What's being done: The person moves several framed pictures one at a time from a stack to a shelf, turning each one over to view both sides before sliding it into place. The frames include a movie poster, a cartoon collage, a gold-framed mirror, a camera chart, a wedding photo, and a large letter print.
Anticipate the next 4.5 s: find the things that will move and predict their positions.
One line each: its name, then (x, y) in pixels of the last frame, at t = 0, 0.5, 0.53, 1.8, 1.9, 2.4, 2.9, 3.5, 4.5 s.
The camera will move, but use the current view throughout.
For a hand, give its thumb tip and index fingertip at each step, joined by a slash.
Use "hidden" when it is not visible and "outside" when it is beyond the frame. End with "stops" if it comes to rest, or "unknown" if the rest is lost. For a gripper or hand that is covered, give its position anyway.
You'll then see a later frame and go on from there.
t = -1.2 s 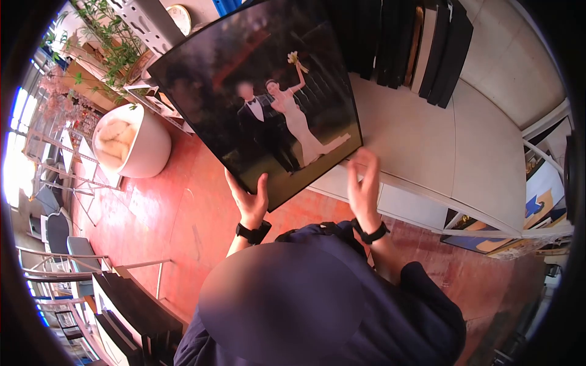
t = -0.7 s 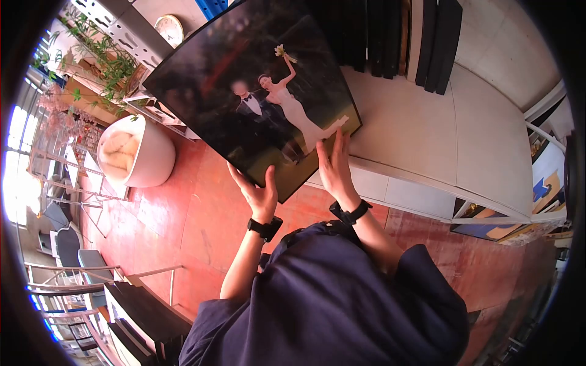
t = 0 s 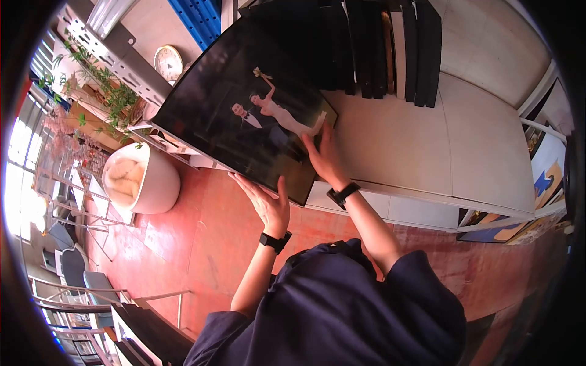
black-framed wedding photo: (252, 110) (256, 107) (256, 106) (273, 78) (270, 77) (246, 75) (237, 85) (182, 154) hidden
left hand: (283, 179)/(236, 174) (245, 170)/(201, 162) (237, 164)/(192, 157) (211, 93)/(172, 71) (218, 88)/(177, 65) (252, 151)/(225, 122) (220, 225)/(224, 214) (191, 285)/(198, 243) (147, 362)/(146, 353)
right hand: (305, 139)/(327, 123) (290, 206)/(310, 163) (290, 205)/(310, 163) (289, 172)/(307, 131) (286, 167)/(303, 126) (271, 161)/(288, 119) (272, 161)/(285, 120) (237, 208)/(222, 220) (266, 233)/(275, 232)

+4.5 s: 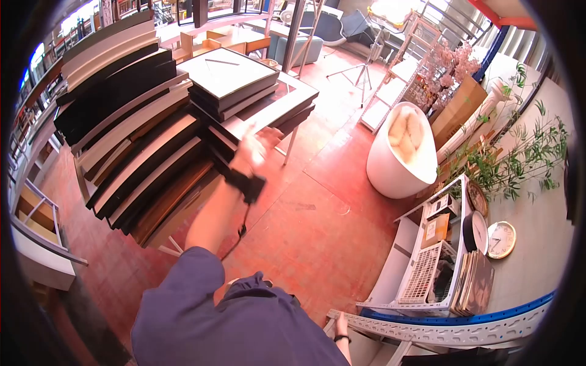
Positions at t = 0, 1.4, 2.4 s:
framed large letter A print: (225, 73) (230, 65) (283, 71)
left hand: (255, 120)/(270, 128) (225, 70)/(230, 74) (238, 108)/(249, 104)
right hand: (341, 310)/(335, 313) (331, 334)/(331, 335) (338, 328)/(334, 329)

